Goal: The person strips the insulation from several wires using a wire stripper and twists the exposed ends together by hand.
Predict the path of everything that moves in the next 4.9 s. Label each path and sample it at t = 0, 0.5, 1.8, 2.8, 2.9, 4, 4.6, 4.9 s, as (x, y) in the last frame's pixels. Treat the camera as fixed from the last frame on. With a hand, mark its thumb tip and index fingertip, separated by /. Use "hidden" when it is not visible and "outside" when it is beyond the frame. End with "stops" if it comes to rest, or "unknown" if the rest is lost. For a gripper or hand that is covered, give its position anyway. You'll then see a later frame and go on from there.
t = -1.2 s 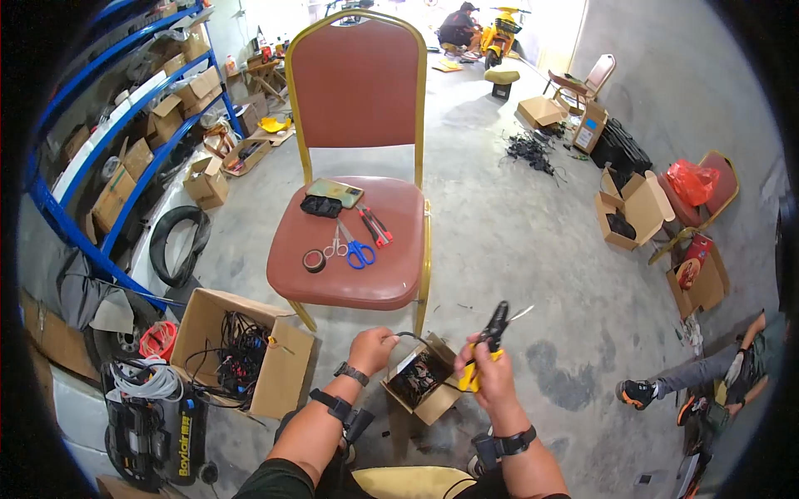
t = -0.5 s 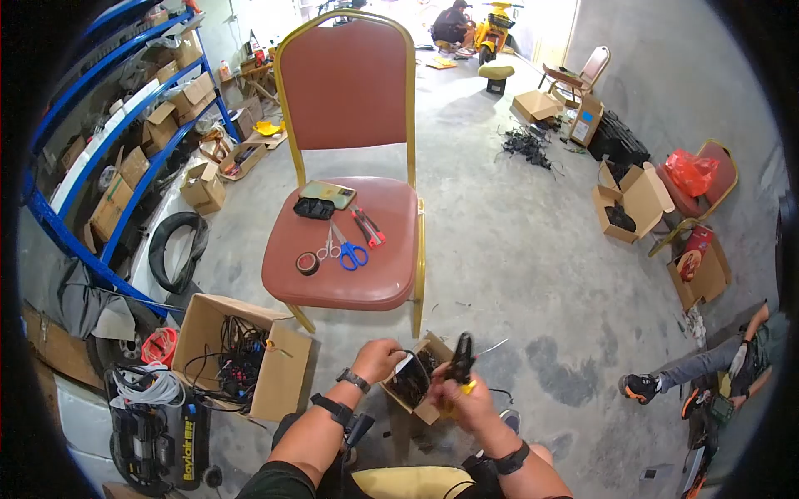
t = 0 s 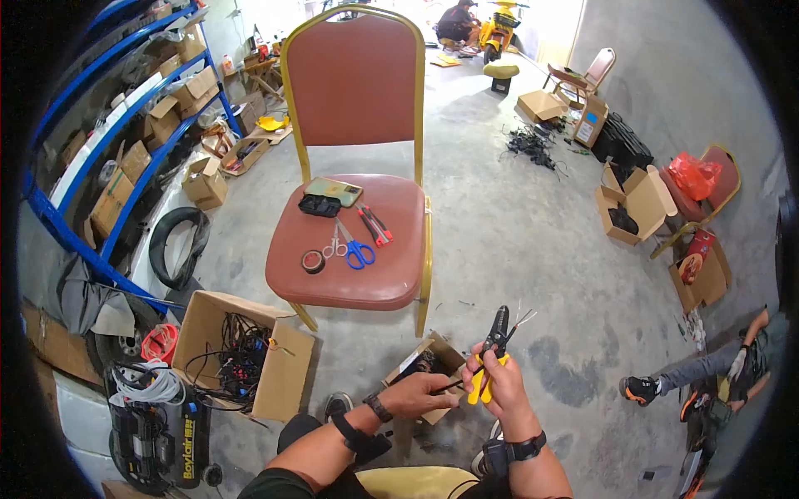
yellow-handled wire stripper: (492, 351) (468, 346) (383, 269) (392, 270) stops
black cable with stripped wire ends: (449, 385) (444, 363) (407, 311) (471, 367) (465, 368) (448, 342) stops
left hand: (453, 402)/(454, 394) (435, 368)/(435, 383) (402, 332)/(407, 343) (459, 393)/(455, 404) (458, 389)/(459, 400) (444, 345)/(454, 348) (442, 338)/(444, 336) (443, 342)/(443, 335)
right hand: (488, 352)/(476, 349) (465, 349)/(454, 347) (387, 286)/(385, 263) (491, 329)/(484, 323) (478, 339)/(474, 332) (474, 323)/(468, 323) (465, 326)/(461, 323) (468, 325)/(463, 323)

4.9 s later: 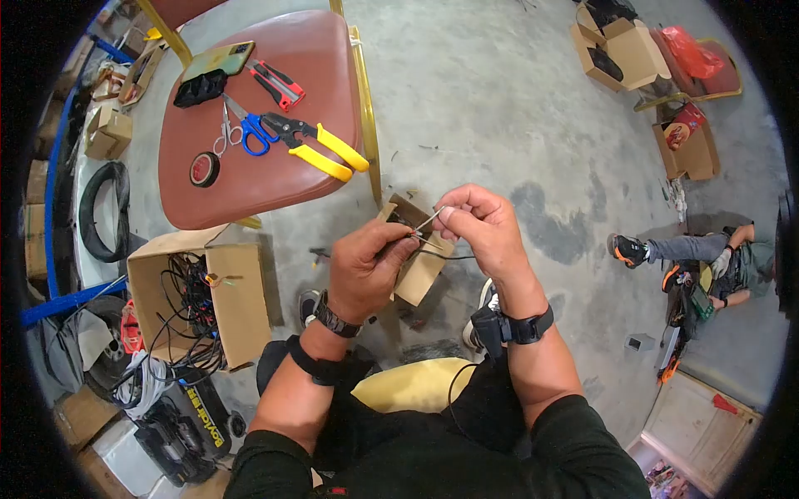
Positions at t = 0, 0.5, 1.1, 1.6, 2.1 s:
black cable with stripped wire ends: (413, 238) (405, 242) (401, 241) (397, 239) (398, 250)
left hand: (411, 242)/(409, 232) (404, 239)/(403, 229) (403, 232)/(400, 223) stops
right hand: (446, 212)/(438, 208) (445, 213)/(437, 211) (444, 214)/(433, 213) (436, 215)/(427, 213) (433, 221)/(424, 221)

